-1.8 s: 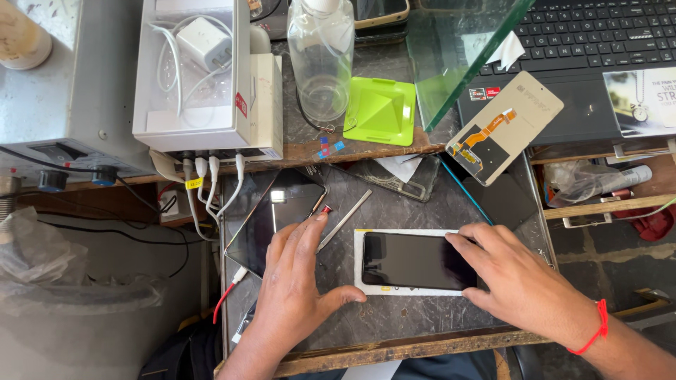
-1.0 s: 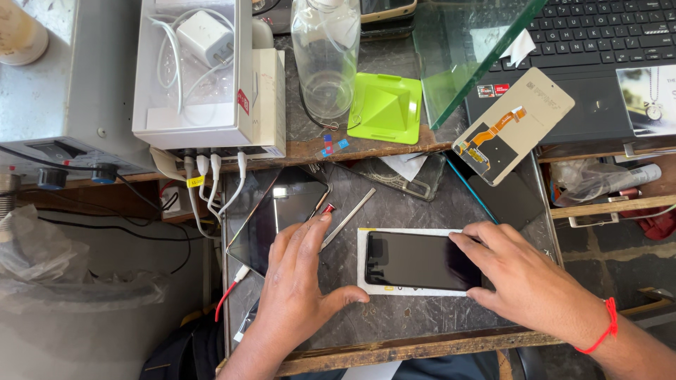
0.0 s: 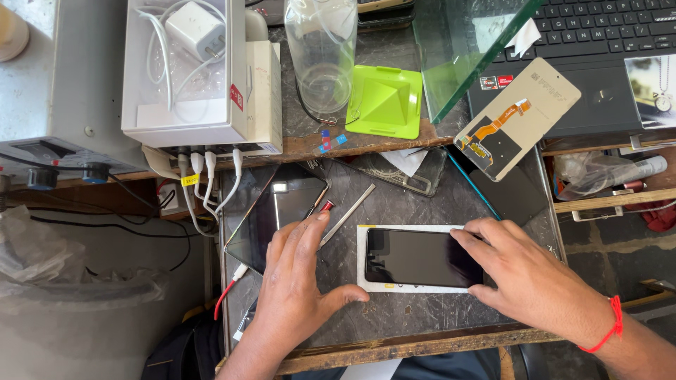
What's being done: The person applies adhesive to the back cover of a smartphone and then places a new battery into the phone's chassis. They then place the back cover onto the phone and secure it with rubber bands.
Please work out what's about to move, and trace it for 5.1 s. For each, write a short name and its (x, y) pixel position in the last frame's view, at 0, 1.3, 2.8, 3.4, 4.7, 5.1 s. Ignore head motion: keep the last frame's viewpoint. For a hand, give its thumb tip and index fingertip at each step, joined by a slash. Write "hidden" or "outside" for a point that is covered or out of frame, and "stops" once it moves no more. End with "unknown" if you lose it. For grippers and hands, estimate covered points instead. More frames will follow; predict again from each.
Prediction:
black smartphone: (425, 258) (425, 258) (425, 262) (424, 262) (415, 248) (416, 244)
left hand: (366, 301)/(321, 215) (352, 276)/(333, 219) (374, 285)/(385, 225) (373, 288)/(385, 226) (376, 299)/(366, 248) (377, 303)/(364, 260)
right hand: (475, 291)/(458, 232) (475, 292)/(458, 233) (479, 292)/(458, 231) (476, 297)/(458, 232) (469, 287)/(487, 224) (471, 288)/(480, 220)

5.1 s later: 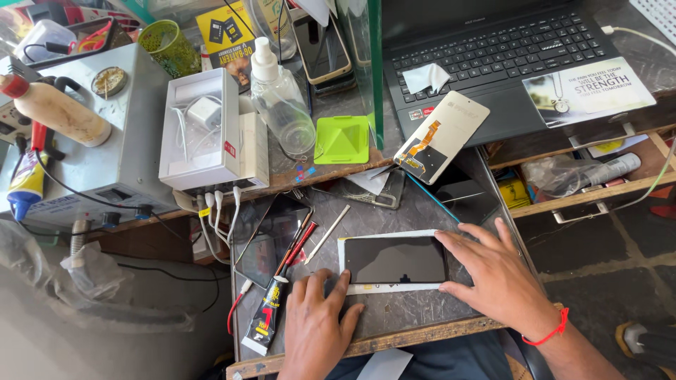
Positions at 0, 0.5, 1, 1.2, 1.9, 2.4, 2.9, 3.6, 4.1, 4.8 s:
left hand: (359, 309)/(344, 273) (369, 312)/(351, 276) (400, 307)/(393, 247) (407, 310)/(406, 249) (439, 304)/(447, 248) (439, 319)/(447, 265) (377, 287)/(366, 236) (361, 290)/(347, 245) (362, 286)/(348, 246) (403, 300)/(416, 278)
right hand: (443, 291)/(435, 229) (442, 291)/(434, 230) (445, 290)/(439, 230) (446, 291)/(441, 229) (449, 289)/(443, 227) (448, 287)/(441, 227) (446, 298)/(444, 253) (436, 303)/(423, 279) (439, 300)/(421, 290) (434, 297)/(432, 249)

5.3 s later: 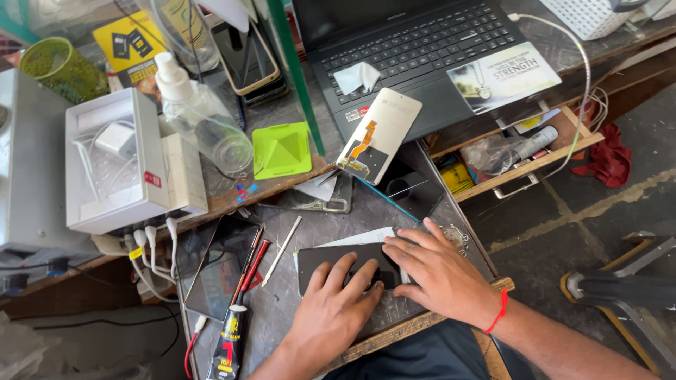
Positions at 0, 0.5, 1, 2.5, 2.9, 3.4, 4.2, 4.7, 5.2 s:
black smartphone: (350, 268) (350, 267) (351, 263) (349, 262) (348, 264) (349, 269) (349, 266) (343, 258) (303, 299)
crumpled clear plastic bag: (488, 156) (488, 156) (488, 156) (511, 155) (506, 184) stops
bunch of red rubber bands: hidden hidden hidden hidden hidden hidden hidden (508, 162) (377, 263)
left hand: (366, 305)/(380, 281) (361, 296)/(373, 270) (372, 308)/(385, 274) (346, 271)/(349, 252) (341, 261)/(348, 254) (344, 280)/(348, 261) (347, 277)/(354, 254) (347, 291)/(328, 232) (310, 333)/(284, 267)
right hand: (394, 295)/(387, 245) (398, 293)/(393, 267) (402, 303)/(398, 278) (518, 151)/(512, 141) (499, 155)/(498, 150) (489, 155)/(493, 152) (498, 146)/(499, 142) (512, 174)/(504, 168) (388, 259)/(382, 257)

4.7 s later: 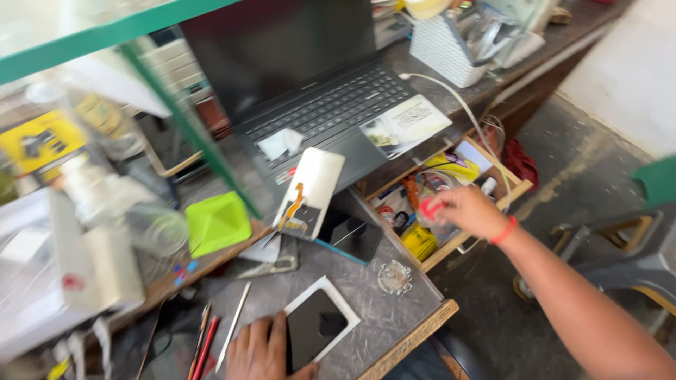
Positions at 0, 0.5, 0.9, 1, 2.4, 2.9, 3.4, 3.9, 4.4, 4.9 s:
black smartphone: (301, 332) outside outside outside outside (356, 368) (399, 339) (418, 346) (393, 372) outside
bunch of red rubber bands: (430, 208) (322, 343) (323, 373) outside outside stops
red rubber band: hidden hidden hidden hidden (328, 370) (347, 363) (385, 342) (411, 347) (388, 371) outside
red rubber band: hidden hidden hidden hidden hidden hidden hidden hidden (321, 362) outside
left hand: (311, 368)/(280, 308) outside/(233, 364) outside outside outside outside outside (314, 339)/(307, 338) (309, 364)/(312, 357) outside
right hand: (439, 214)/(431, 210) (340, 328)/(334, 327) (332, 350)/(328, 347) (332, 377)/outside outside/(344, 345) outside/(360, 340) (407, 355)/(398, 313) (422, 356)/(404, 328) outside/(370, 358) outside

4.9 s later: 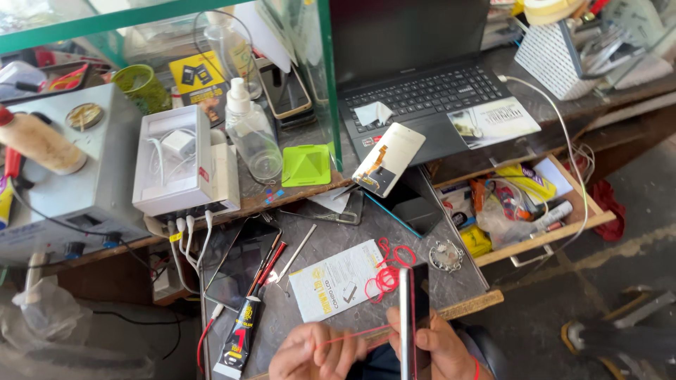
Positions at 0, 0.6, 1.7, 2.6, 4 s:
black smartphone: (415, 322) (400, 327) (419, 317) (385, 351) (388, 343)
red rubber band: (413, 320) (389, 319) (408, 316) (365, 350) (369, 345)
red rubber band: (354, 336) (385, 323) (403, 320) (366, 352) (370, 346)
left hand: (320, 349)/(330, 349) (389, 366)/(368, 328) (385, 356)/(380, 337) (367, 345)/(354, 327) (369, 335)/(367, 314)
right hand: (426, 338)/(408, 322) (389, 338)/(384, 317) (416, 319)/(407, 303) (385, 374)/(369, 343) (388, 364)/(374, 339)

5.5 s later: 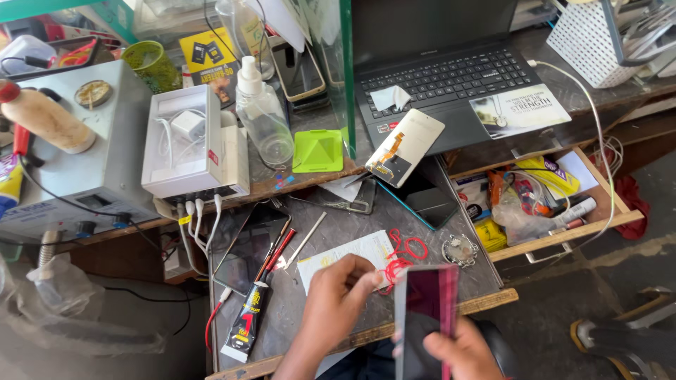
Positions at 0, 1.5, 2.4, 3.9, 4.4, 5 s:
black smartphone: (427, 322) (412, 330) (428, 329) (423, 324) (398, 325) (415, 310)
red rubber band: (445, 311) (426, 320) (453, 324) (438, 317) (416, 315) (439, 305)
red rubber band: (450, 311) (427, 322) (459, 325) (440, 317) (420, 316) (444, 305)
red rubber band: (384, 273) (360, 340) (416, 326) (419, 318) (389, 322) (406, 305)
red rubber band: hidden hidden hidden (384, 331) (351, 312) (401, 310)
left hand: (384, 283)/(378, 279) (323, 341)/(336, 351) (407, 375)/(388, 332) (373, 323)/(370, 342) (356, 309)/(365, 287) (400, 364)/(386, 324)
right hand: (432, 340)/(414, 316) (425, 358)/(405, 344) (413, 342)/(412, 315) (430, 334)/(408, 323) (400, 345)/(379, 323) (409, 314)/(403, 302)

